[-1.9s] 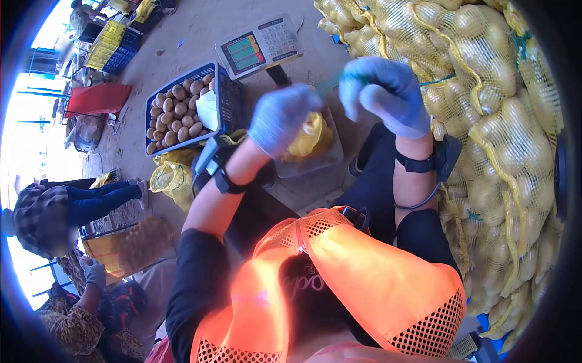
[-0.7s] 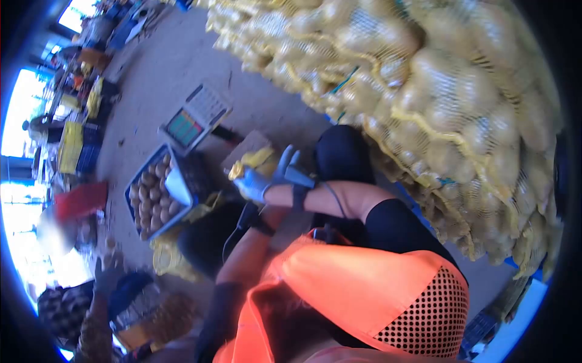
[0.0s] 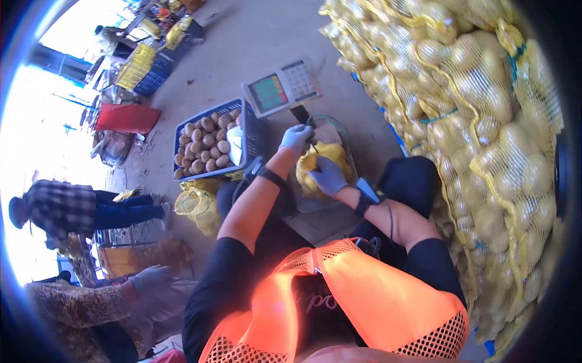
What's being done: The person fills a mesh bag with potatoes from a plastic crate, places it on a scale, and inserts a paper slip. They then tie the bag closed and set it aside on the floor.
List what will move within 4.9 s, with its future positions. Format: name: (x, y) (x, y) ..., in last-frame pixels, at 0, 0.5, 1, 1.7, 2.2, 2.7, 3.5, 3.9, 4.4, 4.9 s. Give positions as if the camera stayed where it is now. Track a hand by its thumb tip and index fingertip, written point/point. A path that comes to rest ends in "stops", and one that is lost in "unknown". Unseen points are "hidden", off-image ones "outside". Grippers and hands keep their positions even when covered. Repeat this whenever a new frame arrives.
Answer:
yellow mesh bag of potatoes: (323, 168) (327, 175) (321, 173) (322, 176) (319, 164) (307, 165) stops
left hand: (310, 132)/(310, 135) (314, 149)/(312, 145) (298, 147)/(305, 149) (318, 149)/(316, 142) (324, 174)/(323, 173) (326, 165)/(327, 163) (329, 168)/(322, 163) (321, 173)/(316, 168) (321, 168)/(319, 164) (329, 170)/(322, 164)
right hand: (312, 166)/(312, 161) (314, 144)/(308, 157) (319, 165)/(319, 155) (322, 158)/(320, 163) (319, 155)/(322, 153) (324, 152)/(325, 152) (329, 157)/(327, 157) (328, 159)/(325, 159) (331, 156)/(326, 159) (332, 154)/(326, 157)

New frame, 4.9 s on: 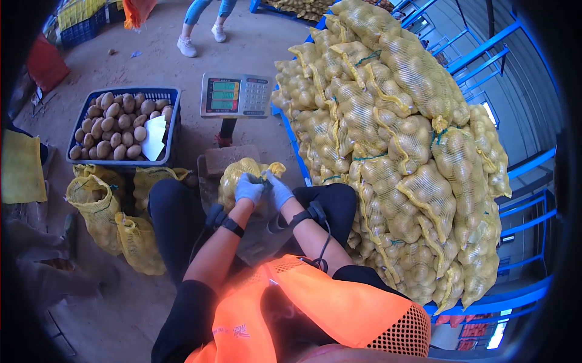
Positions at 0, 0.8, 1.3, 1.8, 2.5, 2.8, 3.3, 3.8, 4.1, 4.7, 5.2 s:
yellow mesh bag of potatoes: (240, 179) (250, 179) (252, 198) (490, 130) hidden hidden hidden hidden hidden hidden hidden
left hand: (263, 185)/(255, 179) (272, 206)/(275, 200) (232, 196)/(236, 194) (474, 115)/(473, 112) (254, 127)/(254, 131) (218, 137)/(219, 141) (197, 185)/(190, 183) (195, 182)/(193, 177) (197, 178)/(188, 172) (154, 112)/(160, 114) (150, 181)/(128, 182)
right hand: (270, 171)/(263, 172) (261, 171)/(262, 182) (260, 176)/(256, 177) (518, 162)/(517, 166) (451, 241)/(444, 206) (475, 164)/(479, 130) (344, 94)/(339, 76) (262, 183)/(257, 170) (261, 185)/(256, 173) (257, 191)/(251, 179) (255, 193)/(252, 181)

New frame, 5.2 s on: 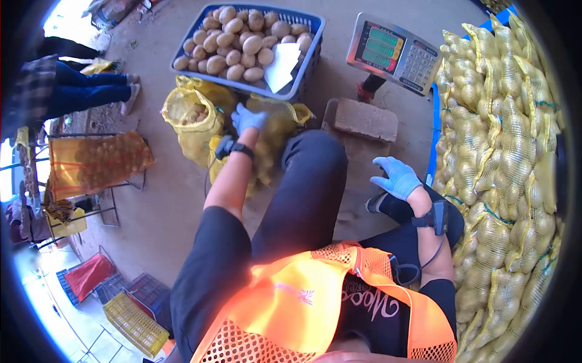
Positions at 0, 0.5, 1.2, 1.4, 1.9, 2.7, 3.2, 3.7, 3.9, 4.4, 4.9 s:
yellow mesh bag of potatoes: (219, 170) (235, 171) (182, 250) outside (407, 180) (393, 169) (376, 153) (368, 151) stops
left hand: (264, 112)/(237, 105) (229, 168)/(223, 163) (114, 292)/(86, 249) unknown
right hand: (375, 182)/(378, 165) (371, 190)/(376, 172) (371, 223)/(376, 198) (379, 253)/(361, 213) (407, 177)/(380, 166) (402, 169)/(379, 156) (405, 173)/(390, 169) (466, 189)/(467, 182) (469, 199)/(472, 195) (454, 200)/(457, 199) (453, 201)/(458, 200)

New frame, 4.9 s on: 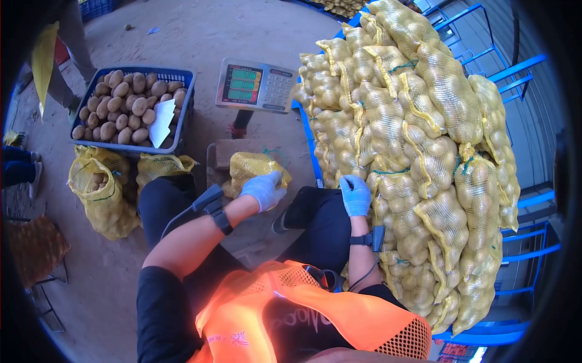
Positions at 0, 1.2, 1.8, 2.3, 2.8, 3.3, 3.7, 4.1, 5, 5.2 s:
yellow mesh bag of potatoes: (253, 172) (268, 170) (278, 164) (264, 156) (263, 151) (260, 153) (276, 168) (285, 166) (276, 158) (275, 157)
handful of potatoes: hidden hidden hidden (144, 105) (144, 110) (234, 113) (277, 167) (283, 163) (270, 158) (270, 158)
left hand: (284, 191)/(276, 185) (253, 142)/(259, 131) (275, 165)/(262, 157) (156, 112)/(159, 99) (153, 122)/(154, 107) (227, 81)/(248, 103) (274, 152)/(271, 149) (283, 139)/(277, 140) (140, 133)/(133, 127) (147, 135)/(144, 114)
right hand: (342, 180)/(347, 178) (307, 153)/(321, 139) (304, 143)/(293, 143) (298, 139)/(285, 142) (292, 133)/(282, 136) (291, 141)/(284, 143) (311, 143)/(304, 145) (315, 141)/(307, 143) (328, 130)/(327, 122) (317, 128)/(316, 119)

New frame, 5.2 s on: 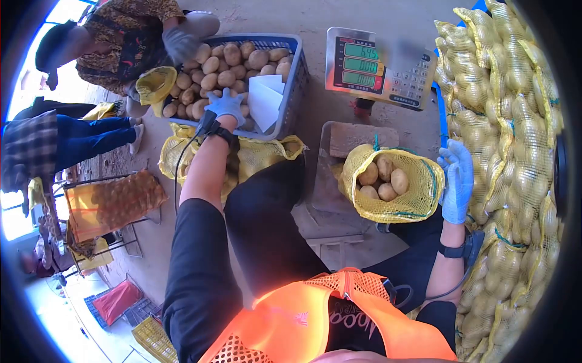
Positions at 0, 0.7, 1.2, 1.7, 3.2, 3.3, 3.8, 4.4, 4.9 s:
yellow mesh bag of potatoes: (389, 184) (393, 187) (389, 184) (384, 182) (390, 197) (389, 196) (393, 196) (398, 183) (403, 192)
white paper slip: hidden hidden hidden hidden hidden hidden hidden (258, 105) (245, 92)
handful of potatoes: (225, 98) (233, 98) (228, 99) (340, 145) (385, 198) (387, 200) (392, 189) (398, 186) (409, 194)
left hand: (242, 118)/(238, 93) (246, 116)/(244, 96) (242, 119)/(242, 95) (312, 165)/(308, 163) (383, 170)/(355, 123) (375, 182)/(361, 146) (353, 158)/(356, 146) (271, 123)/(260, 119) (268, 102)/(251, 102)
right hand: (453, 164)/(455, 143) (434, 178)/(436, 163) (411, 192)/(421, 163) (407, 190)/(417, 158) (422, 205)/(443, 182) (407, 203)/(419, 184) (444, 180)/(442, 176) (433, 174)/(430, 170) (433, 179)/(428, 177)

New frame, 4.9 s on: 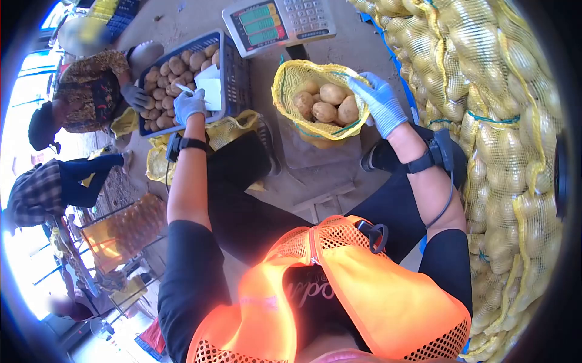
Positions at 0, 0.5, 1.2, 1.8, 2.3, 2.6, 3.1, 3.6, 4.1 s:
yellow mesh bag of potatoes: (321, 104) (333, 113) (313, 123) (312, 126) (304, 131) (302, 131) (297, 134) (289, 141) (287, 133)
white paper slip: (185, 89) (348, 99) (327, 106) (325, 106) (312, 111) (314, 111) (305, 115) (297, 126) (296, 120)
left hand: (204, 89)/(194, 95) (328, 130)/(339, 114) (317, 112)/(311, 99) (302, 113)/(316, 98) (295, 115)/(303, 96) (297, 127)/(304, 108) (293, 113)/(295, 92) (284, 110)/(289, 92) (241, 69)/(248, 65)
right hand: (350, 81)/(350, 84) (360, 82)/(358, 84) (345, 91)/(345, 91) (302, 26)/outside unknown

